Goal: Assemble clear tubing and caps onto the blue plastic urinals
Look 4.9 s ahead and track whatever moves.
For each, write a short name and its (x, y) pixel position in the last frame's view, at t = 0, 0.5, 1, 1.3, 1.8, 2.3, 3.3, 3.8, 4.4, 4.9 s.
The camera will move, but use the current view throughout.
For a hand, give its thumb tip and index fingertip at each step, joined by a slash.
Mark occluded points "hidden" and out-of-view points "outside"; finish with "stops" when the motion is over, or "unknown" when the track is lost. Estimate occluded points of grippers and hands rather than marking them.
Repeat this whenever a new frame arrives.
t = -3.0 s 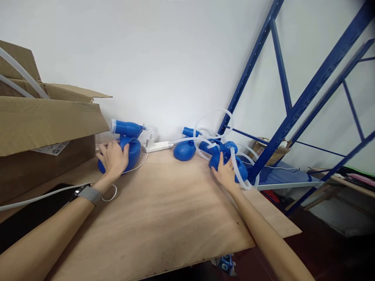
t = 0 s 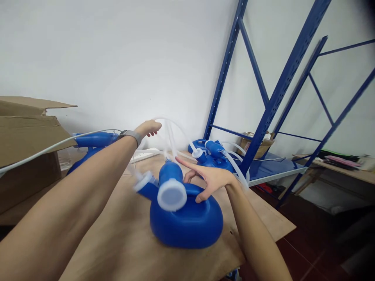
blue urinal bottle: (187, 219) (191, 241) (191, 242) (182, 222) (165, 208) (163, 208) stops
blue funnel receiver with handle: (171, 180) (179, 203) (179, 204) (168, 185) (155, 164) (155, 163) (157, 161) (156, 162) (156, 162) (144, 169)
clear corrugated tube with connector cap: (167, 129) (163, 125) (166, 118) (169, 116) (180, 140) stops
translucent round cap: (172, 196) (187, 230) (186, 234) (166, 204) (139, 171) (127, 170) (125, 204) hidden hidden hidden
white plastic ring: hidden hidden hidden hidden hidden (139, 166) (142, 165) (138, 166) (119, 192) (114, 199)
left hand: (162, 129)/(159, 133) (159, 123)/(155, 123) (162, 120)/(160, 127) (153, 131)/(149, 132) (149, 179)/(147, 156) (136, 177)/(134, 164) (118, 205)/(131, 190) (150, 170)/(143, 175) (120, 195)/(117, 201) (144, 176)/(129, 146)
right hand: (197, 206)/(174, 159) (201, 193)/(176, 162) (198, 235)/(163, 177) (172, 204)/(158, 167) (149, 177)/(159, 150) (145, 175)/(159, 149) (148, 175)/(160, 148) (149, 175)/(159, 149) (150, 175)/(160, 148) (143, 181)/(150, 153)

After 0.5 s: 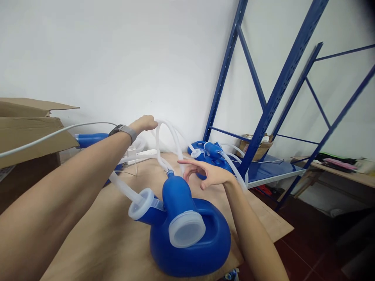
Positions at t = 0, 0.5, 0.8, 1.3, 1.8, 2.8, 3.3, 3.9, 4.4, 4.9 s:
blue urinal bottle: (190, 240) (191, 241) (182, 222) (165, 209) (162, 209) (161, 207) (162, 207) (162, 206) (160, 208) (161, 201)
blue funnel receiver with handle: (179, 203) (179, 204) (168, 185) (156, 165) (155, 164) (157, 163) (157, 163) (157, 163) (145, 170) (111, 173)
clear corrugated tube with connector cap: (164, 127) (168, 121) (170, 120) (180, 142) (180, 142) (180, 142) (180, 142) (180, 142) (180, 142) (158, 146)
translucent round cap: (187, 229) (186, 233) (166, 204) (140, 171) (129, 171) (126, 204) hidden hidden hidden (95, 205)
white plastic ring: hidden hidden hidden hidden (141, 166) (143, 166) (141, 166) (121, 192) (116, 199) (112, 207)
left hand: (159, 125)/(156, 125) (162, 122)/(160, 129) (154, 133)/(150, 134) (150, 180)/(148, 157) (138, 178)/(136, 165) (119, 205)/(132, 190) (151, 171)/(144, 176) (121, 195)/(118, 201) (146, 177)/(131, 148) (100, 162)/(102, 164)
right hand: (200, 193)/(176, 163) (198, 234)/(163, 178) (172, 205)/(159, 168) (150, 178)/(159, 151) (146, 176)/(159, 151) (148, 176)/(161, 150) (150, 176)/(159, 150) (150, 176)/(160, 149) (144, 181)/(151, 154) (153, 171)/(153, 156)

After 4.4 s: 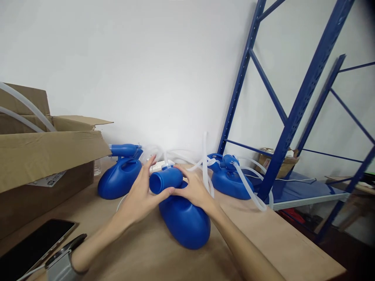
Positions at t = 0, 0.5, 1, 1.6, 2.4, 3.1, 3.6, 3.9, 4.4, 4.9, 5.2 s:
blue urinal bottle: (185, 219) (184, 213) (186, 210) (186, 210) (186, 210) (186, 210) (186, 210) (186, 210) (186, 210) (187, 205) (188, 206)
blue funnel receiver with handle: (167, 180) (136, 179) (136, 188) (143, 188) (132, 189) (138, 191) (138, 194) (138, 196) (143, 196) (154, 205) (148, 208)
clear corrugated tube with connector cap: (205, 156) (188, 159) (189, 152) (191, 156) (183, 164) (184, 157) (186, 161) (184, 158) (195, 153) (194, 159) (194, 162)
white plastic ring: (141, 206) (137, 213) stops
left hand: (170, 187)/(157, 158) (132, 169)/(131, 172) (132, 181)/(133, 182) (129, 180)/(131, 182) (126, 177)/(128, 178) (123, 177)/(126, 182) unknown
right hand: (167, 191)/(172, 165) (174, 182)/(174, 167) (164, 179)/(158, 172) (160, 175)/(160, 178) (160, 178)/(153, 175) (157, 186)/(148, 176) (152, 195)/(149, 189) (153, 192)/(163, 188) (175, 168)/(178, 174) (167, 171)/(172, 171) (172, 172)/(176, 172)

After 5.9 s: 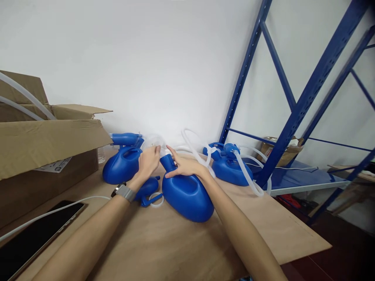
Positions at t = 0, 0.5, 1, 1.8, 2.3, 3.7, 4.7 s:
blue urinal bottle: (187, 195) (190, 195) (189, 194) (191, 188) stops
clear corrugated tube with connector cap: (195, 151) (190, 169) (193, 169) (197, 170) (217, 159) (208, 172) (206, 169)
left hand: (158, 148)/(158, 153) (155, 161)/(157, 158) unknown
right hand: (165, 178)/(163, 150) (167, 178)/(163, 154) (167, 170)/(165, 152) (168, 170)/(158, 150) (192, 127)/(174, 131) (172, 137)/(169, 140) (170, 141)/(166, 139)

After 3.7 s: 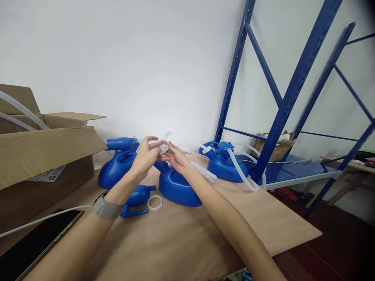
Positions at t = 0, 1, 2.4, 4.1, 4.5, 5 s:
clear corrugated tube with connector cap: (202, 171) (201, 168) (200, 173) (205, 174) (202, 181) (195, 214)
left hand: (162, 150)/(159, 139) (158, 145)/(154, 140) (158, 145)/(150, 143) (169, 154)/(172, 138) (165, 142)/(163, 142) (164, 141)/(161, 146)
right hand: (166, 139)/(164, 142) (164, 143)/(160, 142) (158, 144)/(155, 145) (169, 136)/(169, 140) (163, 140)/(163, 141) (161, 143)/(160, 141)

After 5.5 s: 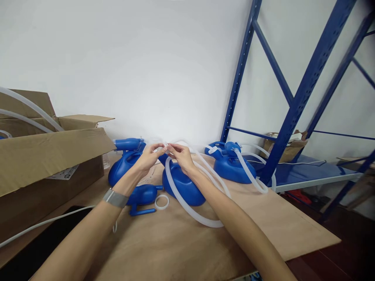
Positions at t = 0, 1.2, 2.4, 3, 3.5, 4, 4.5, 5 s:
blue urinal bottle: (185, 185) (185, 185) (185, 185) (185, 185) (185, 185) (185, 185) (185, 185) (196, 175)
blue funnel receiver with handle: (144, 195) (144, 195) (161, 191) (160, 193) (127, 203) (139, 208) (145, 209) (145, 209)
clear corrugated tube with connector cap: (199, 217) (207, 213) (214, 209) stops
white plastic ring: (162, 202) (162, 202) hidden hidden (162, 200) (164, 185) (177, 176) (164, 154)
white plastic ring: (159, 149) (131, 186) (148, 183) (145, 190) (138, 181) (144, 184) (151, 187) (159, 190)
left hand: (171, 148)/(166, 148) (139, 186)/(130, 190) (146, 187)/(145, 172) (148, 198)/(149, 180) (137, 176)/(136, 179) (155, 182)/(159, 169) (179, 184)/(179, 186) (168, 156)/(165, 156)
right hand: (167, 145)/(166, 144) (182, 154)/(180, 148) (158, 199)/(160, 179) (160, 189)/(158, 177) (158, 207)/(154, 197) (156, 193)/(155, 175) (169, 181)/(176, 155) (171, 181)/(165, 170)

